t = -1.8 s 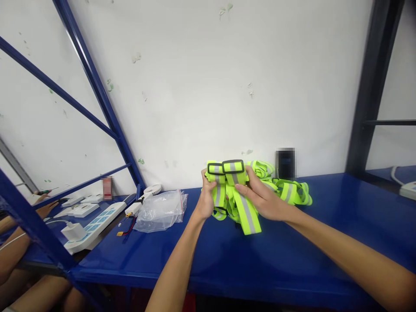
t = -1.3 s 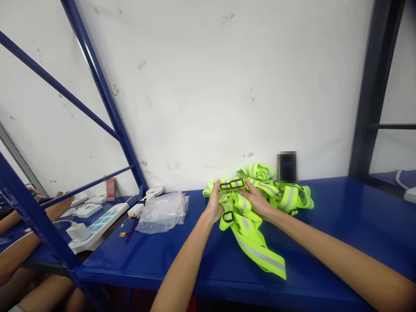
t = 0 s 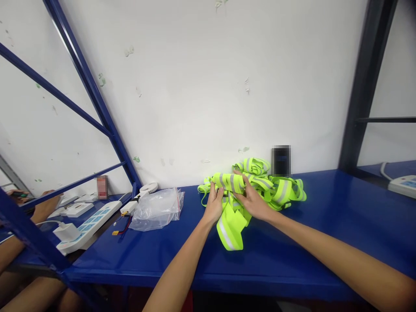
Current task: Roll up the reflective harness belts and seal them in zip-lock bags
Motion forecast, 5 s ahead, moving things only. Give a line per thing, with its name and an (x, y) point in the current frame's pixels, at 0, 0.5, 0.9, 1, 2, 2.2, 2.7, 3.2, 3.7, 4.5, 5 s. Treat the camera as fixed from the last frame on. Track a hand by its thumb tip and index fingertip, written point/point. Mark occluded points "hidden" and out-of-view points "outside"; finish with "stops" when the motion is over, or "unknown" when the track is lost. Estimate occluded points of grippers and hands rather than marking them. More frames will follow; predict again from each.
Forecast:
neon reflective harness belt: (231, 201) (232, 200) (232, 201) (233, 202) (235, 192) (235, 195) (225, 202) (229, 212) (228, 216) (224, 229) (232, 205)
clear zip-lock bag: hidden hidden hidden hidden hidden hidden hidden hidden hidden (164, 208) (197, 207)
left hand: (224, 187)/(217, 179) (229, 188)/(223, 179) (238, 197)/(234, 190) (236, 198)/(232, 189) (232, 211)/(233, 195) (233, 211)/(231, 197) (220, 204)/(214, 197) (225, 205)/(223, 201) (216, 193)/(218, 203) (183, 216)/(181, 185) (214, 227)/(208, 187)
right hand: (233, 193)/(232, 172) (237, 191)/(235, 184) (238, 198)/(232, 193) (235, 197)/(231, 190) (239, 188)/(240, 174) (240, 191)/(235, 176) (240, 198)/(222, 194) (243, 220)/(221, 209) (224, 228)/(217, 206) (229, 236)/(226, 229) (230, 202)/(238, 196)

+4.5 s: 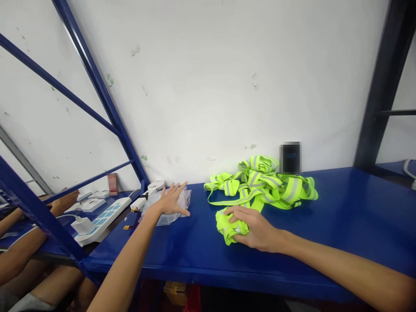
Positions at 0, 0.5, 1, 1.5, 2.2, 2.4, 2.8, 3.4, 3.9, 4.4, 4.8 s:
neon reflective harness belt: (230, 226) (238, 203) (243, 203) (242, 204) (240, 211) (242, 213) (242, 214) (233, 212) (207, 213) (217, 228) (216, 228)
clear zip-lock bag: (170, 205) (202, 204) (214, 200) (214, 205) (216, 209) (216, 211) (215, 211) (213, 212) (211, 214) (215, 225) (215, 225)
left hand: (189, 213)/(187, 183) (220, 225)/(213, 185) (242, 227)/(237, 191) (244, 227)/(230, 187) (242, 237)/(230, 197) (245, 238)/(231, 200) (248, 232)/(237, 199) (241, 226)/(233, 200) (239, 226)/(242, 195) (231, 200)/(228, 209) (227, 200)/(227, 206)
right hand: (236, 233)/(232, 226) (236, 200)/(244, 194) (240, 196)/(249, 189) (241, 201)/(249, 195) (246, 217)/(237, 208) (247, 217)/(234, 210) (244, 216)/(234, 208) (232, 213)/(233, 204) (234, 228)/(225, 221) (229, 220)/(231, 225) (232, 214)/(239, 213)

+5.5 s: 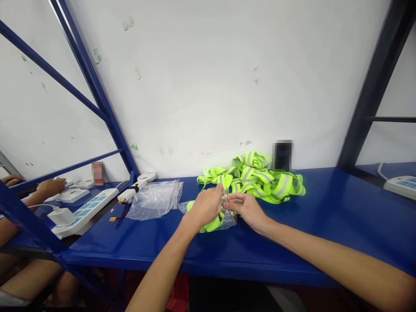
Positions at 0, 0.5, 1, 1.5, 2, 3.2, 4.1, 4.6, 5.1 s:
neon reflective harness belt: (208, 219) (209, 218) (210, 219) (214, 212) (216, 215) (226, 224) (190, 161) (194, 174) (194, 174)
clear zip-lock bag: (210, 218) (211, 216) (213, 217) (216, 210) (215, 212) (226, 222) (193, 159) (196, 174) (196, 174)
left hand: (219, 197)/(222, 196) (225, 192)/(224, 196) (225, 193)/(225, 197) (222, 186)/(223, 191) (225, 191)/(225, 194) (217, 204)/(212, 212) (158, 181)/(159, 182) (177, 189)/(180, 190) (210, 179)/(210, 176)
right hand: (223, 206)/(226, 200) (226, 199)/(221, 202) (225, 199)/(223, 201) (227, 198)/(224, 200) (227, 197)/(225, 199) (235, 207)/(236, 212) (205, 161)/(205, 171) (243, 197)/(237, 196) (243, 203)/(232, 198)

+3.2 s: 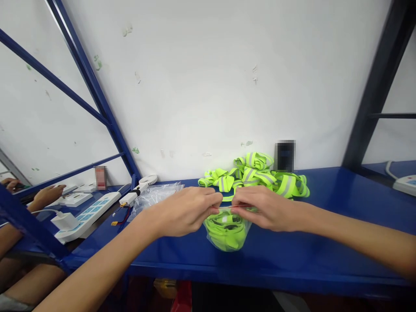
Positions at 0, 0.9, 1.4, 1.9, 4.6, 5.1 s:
neon reflective harness belt: (227, 231) (191, 164) (196, 176) stops
clear zip-lock bag: (227, 228) (193, 162) (198, 175) stops
neon reflective harness belt: (226, 181) (226, 181) (226, 181) (230, 188) (210, 164) (227, 218)
left hand: (218, 209)/(213, 218) (159, 184)/(160, 185) (178, 192)/(181, 193) (212, 181)/(212, 178) (175, 160)/(196, 148) (226, 217)/(225, 216)
right hand: (236, 211)/(237, 217) (205, 163)/(206, 173) (245, 200)/(239, 199) (245, 206)/(234, 200) (192, 106)/(191, 115) (226, 154)/(214, 154)

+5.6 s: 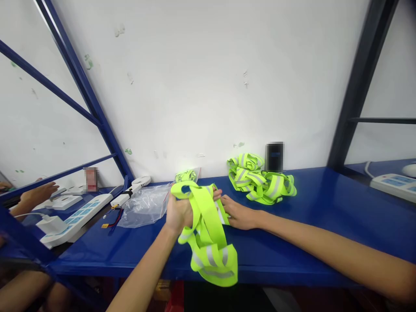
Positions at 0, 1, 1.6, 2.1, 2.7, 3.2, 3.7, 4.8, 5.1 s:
neon reflective harness belt: (208, 227) (216, 205) (215, 210) (217, 203) (215, 202) (221, 191) (213, 193) (212, 202) (214, 204)
left hand: (180, 184)/(209, 185) (210, 171)/(224, 176) (199, 190)/(200, 185) unknown

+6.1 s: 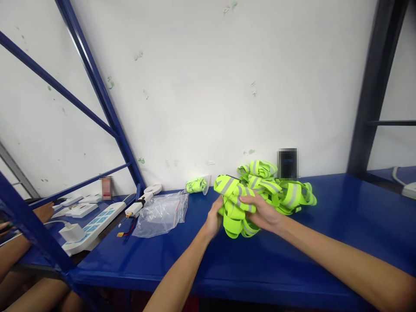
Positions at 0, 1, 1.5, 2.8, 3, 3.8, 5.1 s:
neon reflective harness belt: (235, 206) (226, 213) (227, 215) (228, 219) (228, 217) (230, 213) (256, 236)
left hand: (223, 196)/(232, 193) (225, 211)/(227, 210) (230, 236)/(221, 206) (233, 206)/(233, 206) unknown
right hand: (237, 197)/(230, 191) (247, 199)/(229, 193) (240, 226)/(228, 220) (226, 227)/(221, 197) (227, 221)/(222, 197) (241, 203)/(230, 197) (228, 210)/(234, 213)

